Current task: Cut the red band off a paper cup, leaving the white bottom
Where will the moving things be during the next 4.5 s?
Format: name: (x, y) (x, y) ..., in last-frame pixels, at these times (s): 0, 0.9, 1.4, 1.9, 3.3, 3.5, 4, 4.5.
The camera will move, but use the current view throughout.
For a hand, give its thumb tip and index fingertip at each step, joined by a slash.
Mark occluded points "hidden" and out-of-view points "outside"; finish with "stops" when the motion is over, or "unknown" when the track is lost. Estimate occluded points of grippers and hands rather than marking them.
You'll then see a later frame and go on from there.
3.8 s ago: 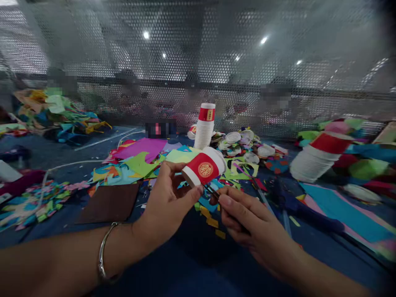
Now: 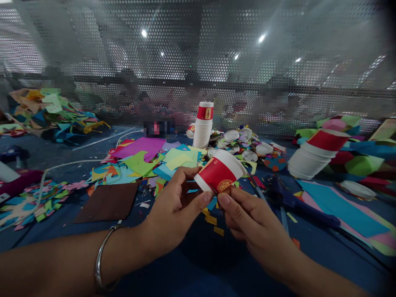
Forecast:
red and white paper cup: (218, 173) (216, 174) (214, 174) (216, 175) (208, 163) (213, 168) (213, 173) (215, 173)
left hand: (213, 191)/(207, 175) (216, 193)/(205, 173) (208, 184)/(202, 174) (211, 188)/(203, 178) (200, 172)/(193, 166) (206, 180)/(199, 173) (213, 190)/(200, 180) (213, 189)/(202, 178)
right hand: (219, 194)/(226, 214) (217, 190)/(221, 208) (215, 190)/(219, 207) (217, 191)/(223, 211) (217, 192)/(225, 211) (217, 191)/(223, 209) stops

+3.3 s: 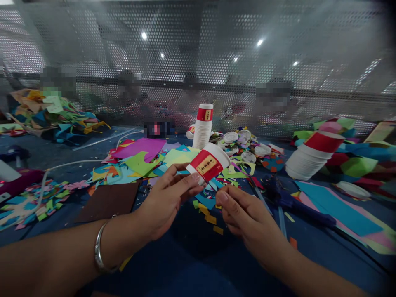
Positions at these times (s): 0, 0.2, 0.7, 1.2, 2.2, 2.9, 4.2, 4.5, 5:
red and white paper cup: (208, 163) (212, 168) (213, 173) (214, 173) (215, 169) (216, 171) (210, 167) (214, 172) (214, 172)
left hand: (200, 172)/(193, 166) (206, 180)/(199, 173) (213, 189)/(200, 180) (213, 188)/(202, 178) (206, 183)/(198, 174) (212, 187)/(200, 176) (205, 180)/(199, 169) (214, 189)/(203, 174) (213, 190)/(201, 175)

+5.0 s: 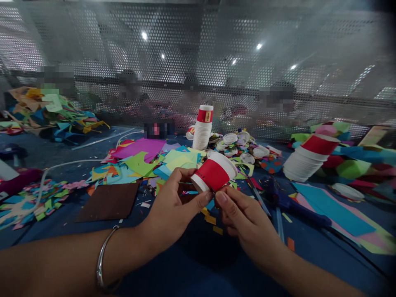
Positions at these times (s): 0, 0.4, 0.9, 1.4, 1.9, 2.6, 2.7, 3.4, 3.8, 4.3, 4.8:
left hand: (214, 190)/(202, 175) (210, 183)/(211, 174) (211, 185)/(211, 169) (211, 183)/(210, 165) (213, 187)/(208, 166) (213, 188)/(207, 164) (212, 184)/(213, 169) (214, 189)/(207, 176) (213, 190)/(204, 176) (212, 188)/(205, 175) (208, 185)/(201, 173)

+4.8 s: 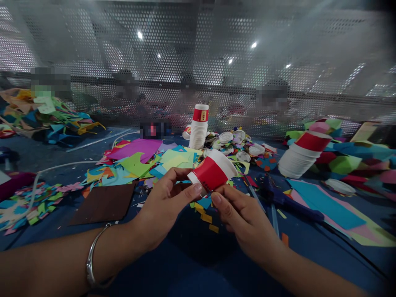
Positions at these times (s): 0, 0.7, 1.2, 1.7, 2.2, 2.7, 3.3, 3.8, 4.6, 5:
left hand: (203, 183)/(197, 172) (203, 185)/(199, 176) (202, 182)/(201, 179) (203, 183)/(201, 177) (204, 180)/(198, 175) (202, 178)/(195, 176) (207, 186)/(196, 181) (207, 185)/(194, 180) (209, 192)/(196, 176) (212, 195)/(195, 180)

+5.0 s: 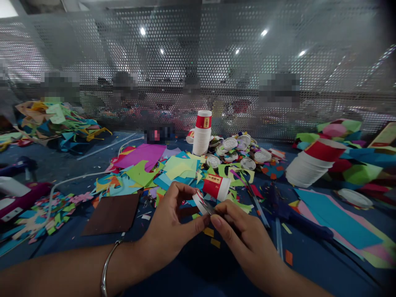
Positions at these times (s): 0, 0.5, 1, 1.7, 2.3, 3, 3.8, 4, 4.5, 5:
small metal snips: (211, 211) (221, 197) (217, 194) (220, 216) (213, 210) (214, 209) (213, 214) (212, 214) (211, 214) (214, 210)
left hand: (212, 216)/(196, 196) (207, 212)/(197, 190) (193, 191)/(203, 193) (211, 219)/(209, 196) (197, 200)/(201, 197) (199, 204)/(196, 190) (200, 206)/(202, 194) (201, 207)/(202, 196) (203, 209)/(202, 195) (200, 206)/(200, 187)
right hand: (212, 215)/(214, 228) (224, 204)/(228, 219) (220, 199)/(221, 210) (207, 226)/(213, 223) (212, 217)/(211, 211) (214, 219)/(215, 213) (213, 223)/(217, 229) (213, 222)/(217, 229) (213, 223)/(216, 231) (216, 214)/(219, 226)

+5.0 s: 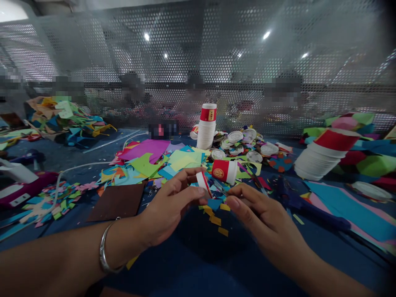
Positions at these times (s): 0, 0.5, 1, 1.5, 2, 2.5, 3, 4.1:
small metal snips: (223, 194) (220, 199) (218, 205) (222, 202) (222, 203) (228, 202) (232, 200) (231, 197)
white paper cup bottom: (204, 185) (205, 186) (203, 190) (202, 191) (204, 193) (209, 229) (213, 226) (210, 209)
left hand: (208, 189)/(208, 172) (207, 196)/(209, 171) (211, 200)/(211, 174) (207, 205)/(212, 174) (203, 209)/(217, 177) (218, 210)/(213, 236) (221, 207)/(217, 233) (219, 207)/(215, 214)
right hand: (225, 197)/(228, 211) (222, 202)/(228, 220) (220, 207)/(228, 227) (224, 201)/(229, 219) (225, 203)/(235, 224) (216, 210)/(227, 213) (217, 208)/(227, 215) (223, 203)/(230, 214)

